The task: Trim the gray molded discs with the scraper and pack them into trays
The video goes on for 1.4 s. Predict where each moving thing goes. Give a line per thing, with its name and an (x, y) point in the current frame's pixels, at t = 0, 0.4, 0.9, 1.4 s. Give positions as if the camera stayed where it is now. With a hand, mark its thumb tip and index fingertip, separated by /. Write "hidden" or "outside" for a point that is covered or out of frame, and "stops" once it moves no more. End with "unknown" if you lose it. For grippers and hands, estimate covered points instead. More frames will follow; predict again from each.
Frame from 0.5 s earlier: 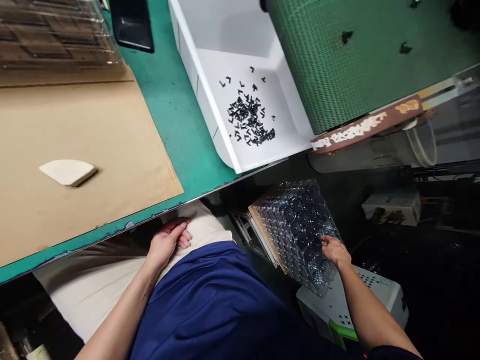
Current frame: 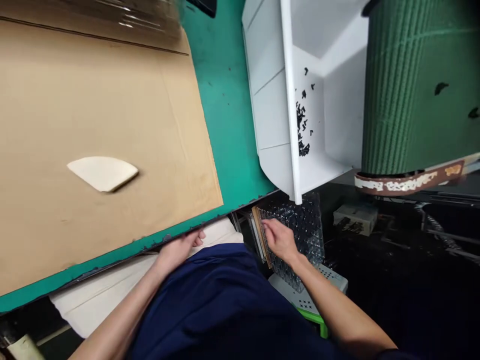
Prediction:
right hand: (267, 228)/(259, 224) (207, 184)/(200, 181) (201, 184)/(194, 181) (199, 178)/(198, 185)

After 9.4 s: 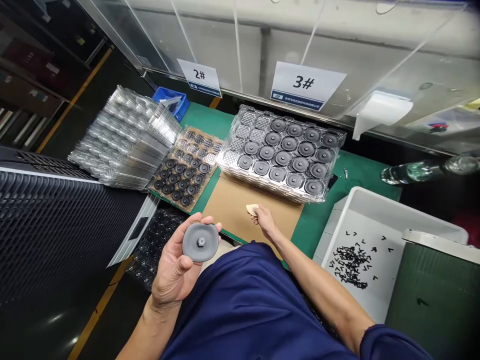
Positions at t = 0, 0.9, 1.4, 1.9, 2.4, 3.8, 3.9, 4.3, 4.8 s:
cream fan-shaped scraper: (253, 209) (225, 254) (228, 255) (231, 246) (225, 246) (208, 258) (214, 244) (200, 252) hidden
gray molded disc: (200, 242) (210, 272) (217, 281) (216, 271) (200, 256) (168, 276) (174, 281) (191, 291) (194, 261)
left hand: (189, 257)/(197, 216) (192, 268)/(211, 241) (205, 266)/(221, 251) (204, 257)/(225, 253) (186, 252)/(202, 235) (158, 299)/(159, 254) (157, 296)/(166, 252) (173, 271)/(200, 267) (184, 269)/(184, 255)
right hand: (248, 205)/(248, 208) (238, 282)/(230, 279) (240, 285)/(236, 279) (236, 278)/(237, 272) (223, 264)/(228, 264) (198, 289)/(205, 295) (201, 286)/(208, 294) (192, 280)/(197, 275) (202, 266)/(202, 266)

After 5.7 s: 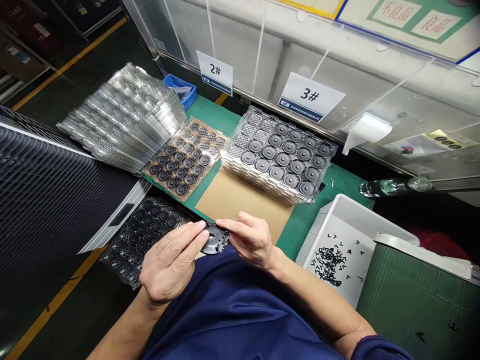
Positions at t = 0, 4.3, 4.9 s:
left hand: (193, 240)/(211, 235) (466, 345)/(437, 325) outside
right hand: (229, 230)/(215, 223) outside outside

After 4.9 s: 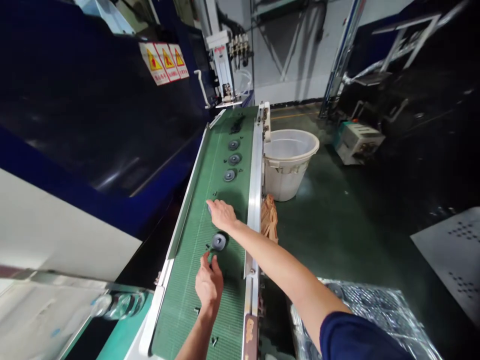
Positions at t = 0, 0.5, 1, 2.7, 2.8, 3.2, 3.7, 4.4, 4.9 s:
gray molded disc: (211, 260) outside hidden hidden hidden hidden hidden hidden hidden
gray molded disc: (219, 241) (230, 267) outside hidden hidden hidden hidden hidden hidden
gray molded disc: (212, 208) (218, 217) outside hidden hidden hidden hidden hidden hidden
gray molded disc: (223, 216) (220, 233) outside hidden hidden hidden hidden hidden hidden
gray molded disc: (229, 175) (229, 175) (229, 175) (229, 175) (229, 175) (229, 175) (229, 175) (230, 188) hidden
gray molded disc: (233, 145) (233, 145) (233, 145) (233, 145) (233, 145) (233, 145) (233, 145) (219, 139) (204, 132)
gray molded disc: (235, 129) (235, 129) (235, 129) (235, 129) (235, 129) (235, 129) (238, 125) (228, 142) (218, 158)
left hand: (212, 256)/(209, 253) (224, 268)/(222, 270) outside unknown
right hand: (213, 210)/(209, 202) (223, 215)/(223, 204) outside (322, 294)/(326, 286) (299, 231)/(304, 224) (235, 143)/(240, 137) (231, 130)/(231, 131) (223, 135)/(225, 130) (208, 133)/(208, 125)

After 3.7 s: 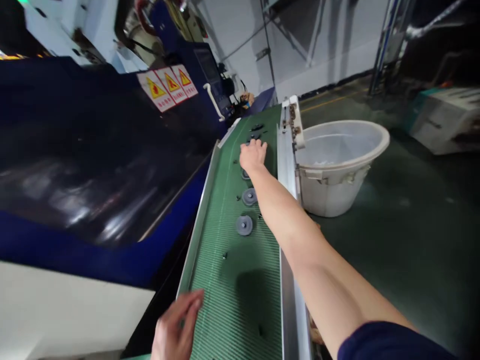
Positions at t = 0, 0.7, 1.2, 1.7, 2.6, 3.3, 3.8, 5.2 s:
gray molded disc: (245, 225) (249, 243) hidden hidden hidden hidden hidden hidden
gray molded disc: (246, 174) (223, 174) (194, 174) hidden hidden hidden hidden hidden
gray molded disc: (253, 141) (239, 171) (223, 204) hidden outside stops
left hand: (206, 284)/(210, 273) (249, 210)/(245, 217) unknown
right hand: (244, 150)/(244, 150) (233, 158)/(237, 151) (199, 174)/(203, 157) unknown

